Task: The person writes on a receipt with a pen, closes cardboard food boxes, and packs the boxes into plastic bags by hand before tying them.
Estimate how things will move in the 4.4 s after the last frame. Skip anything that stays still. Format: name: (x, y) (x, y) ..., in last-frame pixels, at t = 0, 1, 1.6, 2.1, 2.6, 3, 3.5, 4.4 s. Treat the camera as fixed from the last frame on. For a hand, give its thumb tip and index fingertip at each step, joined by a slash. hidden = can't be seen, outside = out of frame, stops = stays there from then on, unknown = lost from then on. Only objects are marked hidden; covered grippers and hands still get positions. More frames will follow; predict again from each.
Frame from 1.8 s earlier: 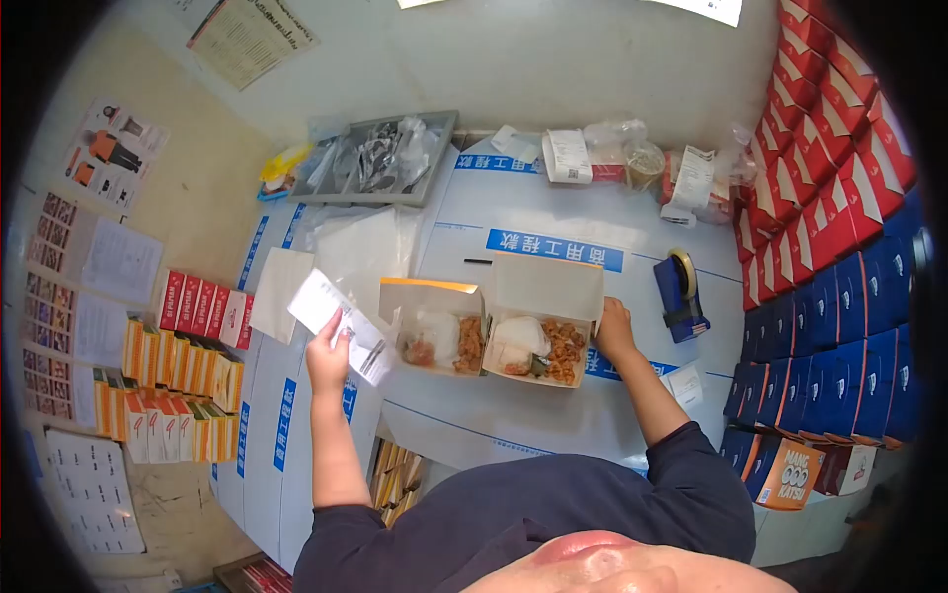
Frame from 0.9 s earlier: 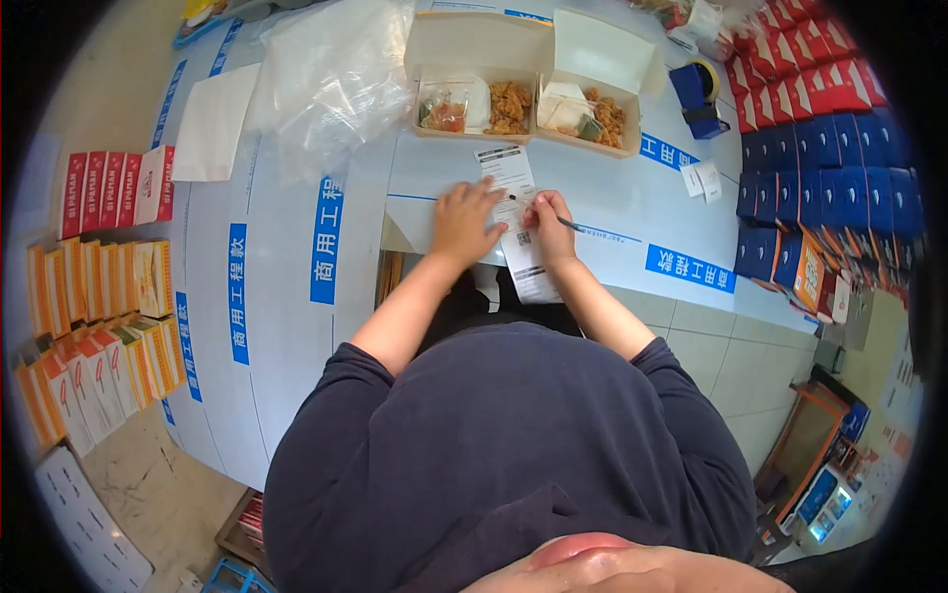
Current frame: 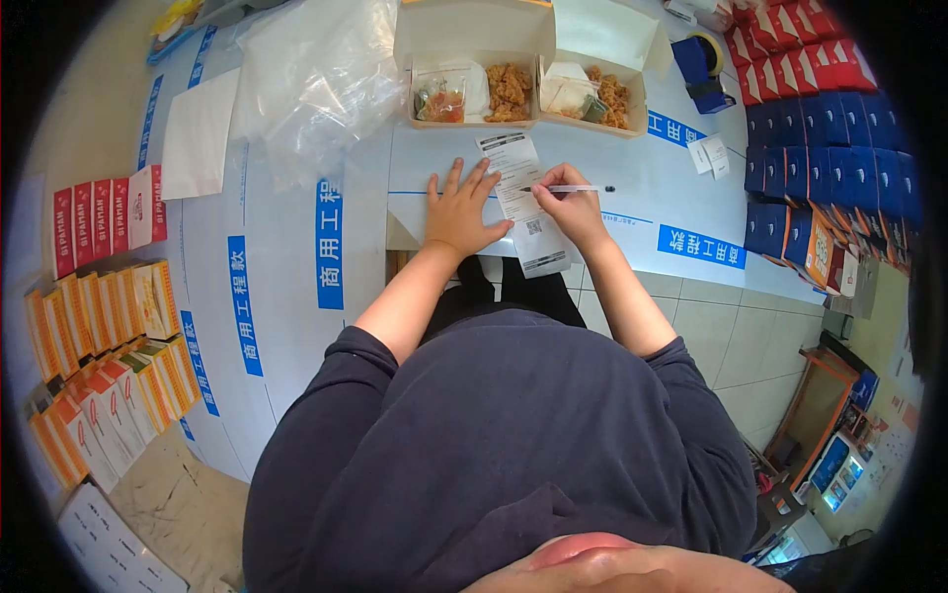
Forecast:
long white printed receipt: (524, 203) (524, 203) (679, 211) (659, 131) (670, 56) stops
clear ballpoint pen: (569, 188) (573, 181) (676, 232) (648, 132) (567, 54) stops
white and yellow cardboard food box: (592, 86) (592, 86) (592, 86) (579, 105) (593, 195) (587, 207) (582, 208) (642, 146)
white and yellow cardboard food box: (472, 80) (472, 80) (469, 63) (467, 45) (467, 45) (467, 45) (467, 45) (441, 49)
right hand: (531, 189)/(541, 189) (538, 177)/(540, 180) (676, 226)/(674, 206) (668, 129)/(656, 106) (651, 146)/(645, 119) (648, 215)/(639, 205) (644, 210)/(642, 194) (667, 188)/(667, 158)

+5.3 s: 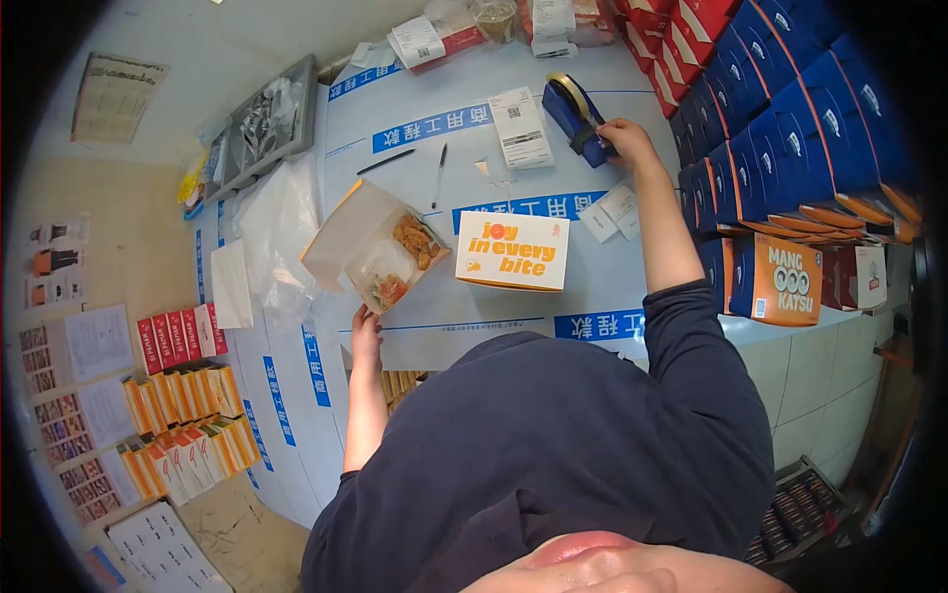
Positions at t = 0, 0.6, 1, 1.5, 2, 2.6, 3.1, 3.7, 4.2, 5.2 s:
white and yellow cardboard food box: (511, 251) (511, 251) (512, 250) (536, 235) (538, 234) (534, 197) stops
white and yellow cardboard food box: (385, 252) (383, 253) (380, 261) (380, 261) (380, 261) (384, 253) (440, 339) (453, 328) (454, 322) (454, 309)
left hand: (375, 315)/(367, 304) (387, 320)/(379, 313) (475, 297)/(489, 251) (523, 289)/(519, 224) (535, 269)/(515, 221) (378, 297)/(375, 288) (411, 338)/(406, 320) (398, 330)/(409, 324) (421, 335)/(403, 314) (458, 359)/(463, 325)
right hand: (596, 132)/(597, 132) (611, 151)/(613, 158) (632, 150)/(639, 152) (552, 270)/(560, 256) (546, 275)/(566, 268) (547, 239)/(537, 226) (494, 294)/(494, 255) (511, 290)/(508, 290) (501, 311)/(515, 290) (504, 281)/(486, 263)

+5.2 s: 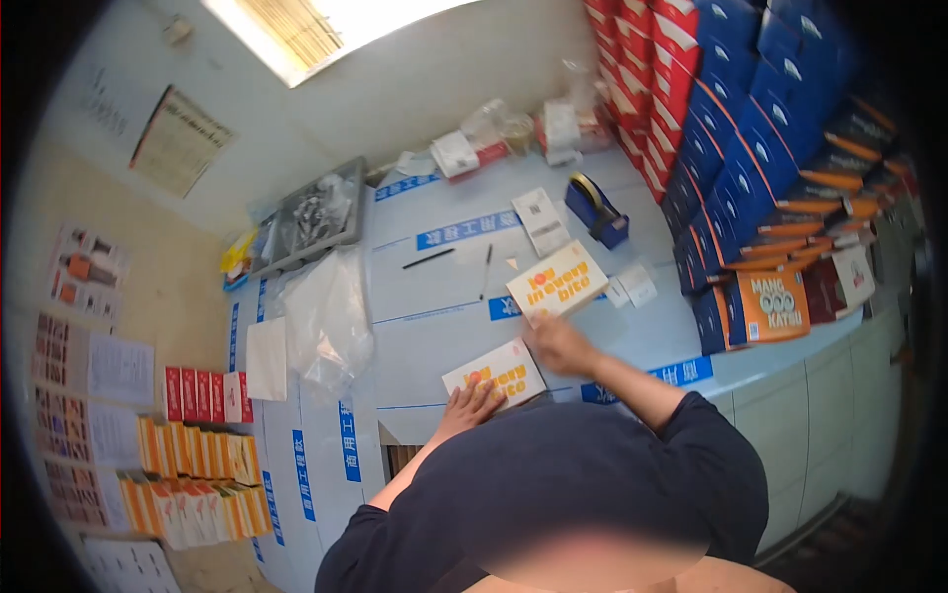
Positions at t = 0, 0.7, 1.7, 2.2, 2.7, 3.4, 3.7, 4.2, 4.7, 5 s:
white and yellow cardboard food box: (493, 378) (494, 374) (482, 368) (487, 376) (492, 300) (541, 279) stops
clear plastic bag: hidden hidden hidden hidden hidden (318, 340) (325, 349) (265, 402) (350, 392) (454, 387)
left hand: (496, 425)/(501, 393) (500, 419)/(504, 389) (504, 396)/(473, 364) (481, 369)/(465, 358) (508, 326)/(494, 262) (354, 386)/(344, 384) (346, 399)/(345, 399) (223, 397)/(229, 395) (336, 401)/(327, 377) (383, 463)/(399, 452)
right hand: (538, 349)/(522, 334) (626, 228)/(622, 226) (497, 386)/(516, 377) (558, 386)/(556, 380) (601, 384)/(598, 376) (597, 374)/(595, 367) (505, 386)/(500, 379) (298, 388)/(301, 377) (326, 373)/(337, 362) (522, 375)/(527, 371)

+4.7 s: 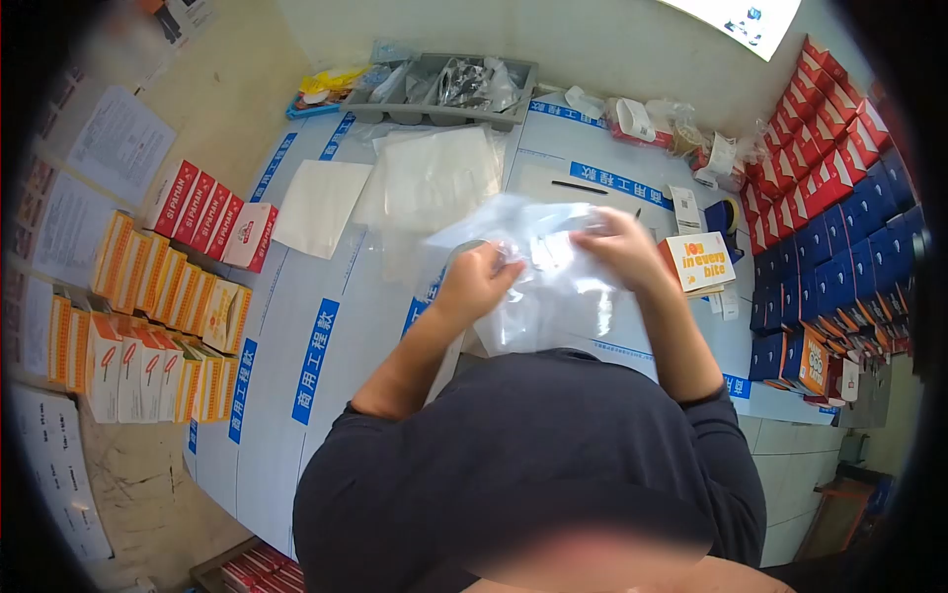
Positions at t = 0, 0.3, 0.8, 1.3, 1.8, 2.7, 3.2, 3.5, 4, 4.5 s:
clear plastic bag: (541, 274) (586, 317) (581, 315) (588, 305) (578, 295) (571, 254) (622, 212) (601, 205) stops
clear plastic bag: (422, 237) (422, 237) (449, 240) (437, 150) (422, 160) (423, 202) stops
left hand: (519, 277)/(505, 245) (495, 375)/(500, 367) (431, 253)/(426, 231) (421, 151)/(406, 137) (433, 190)/(409, 175) (582, 269)/(579, 276) (564, 216)/(560, 207) (552, 198)/(551, 191) stops
right hand: (572, 238)/(574, 232) (660, 330)/(665, 329) (619, 364)/(626, 367) (622, 364)/(627, 364) (624, 338)/(622, 340) (575, 283)/(595, 288) (678, 198)/(691, 200) (657, 173)/(658, 162) (616, 131)/(622, 111) (656, 110)/(661, 93)

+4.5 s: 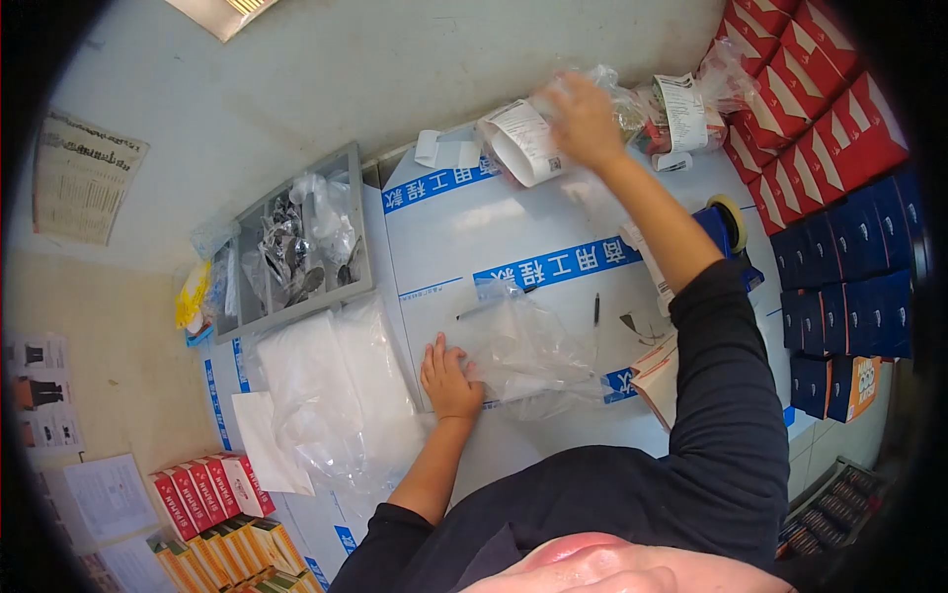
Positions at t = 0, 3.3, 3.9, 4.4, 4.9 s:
clear plastic bag: (530, 353) (530, 353) (483, 470) (486, 583) (578, 572)

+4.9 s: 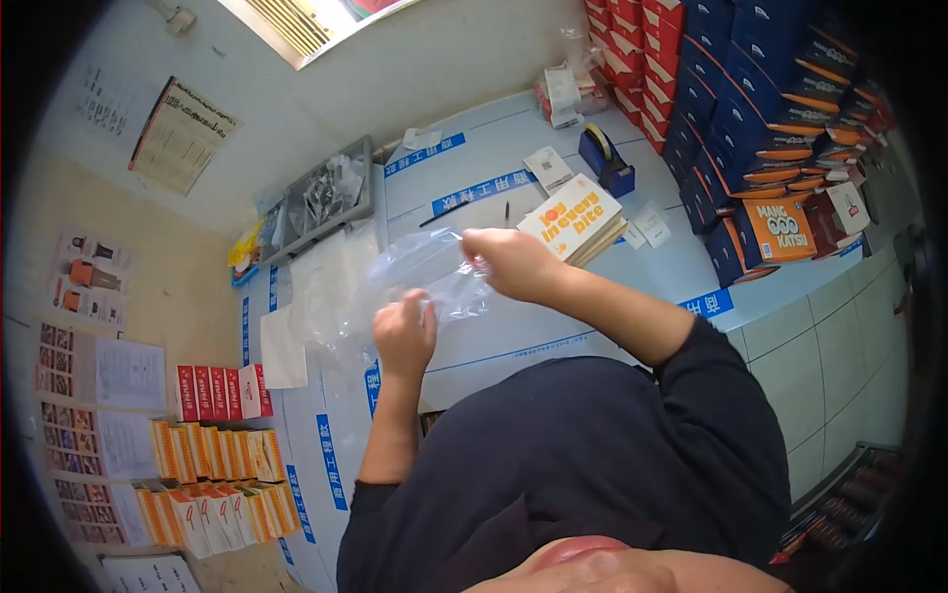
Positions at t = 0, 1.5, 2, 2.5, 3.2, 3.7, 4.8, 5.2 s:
white and yellow cardboard food box: (595, 245) (595, 245) (595, 245) (595, 245) (595, 245) (595, 245) (595, 245) (572, 235)
white and yellow cardboard food box: (572, 219) (572, 219) (562, 228) (569, 249) (536, 244) (468, 303) (486, 322) (482, 322)
clear plastic bag: (431, 279) (459, 307) (469, 278) (480, 238) (495, 233) (485, 308) (515, 324) (509, 315)
left hand: (388, 297)/(381, 293) (354, 327)/(353, 316) (486, 354)/(473, 350) (533, 267)/(521, 269) (505, 232)/(497, 211) (373, 393)/(379, 327) (489, 363)/(452, 342) (530, 369)/(527, 365)
right hand: (494, 241)/(484, 232) (476, 222)/(460, 205) (554, 214)/(549, 172) (611, 235)/(605, 249) (580, 243)/(568, 215) (531, 271)/(501, 250) (528, 334)/(541, 329) (604, 235)/(557, 221)

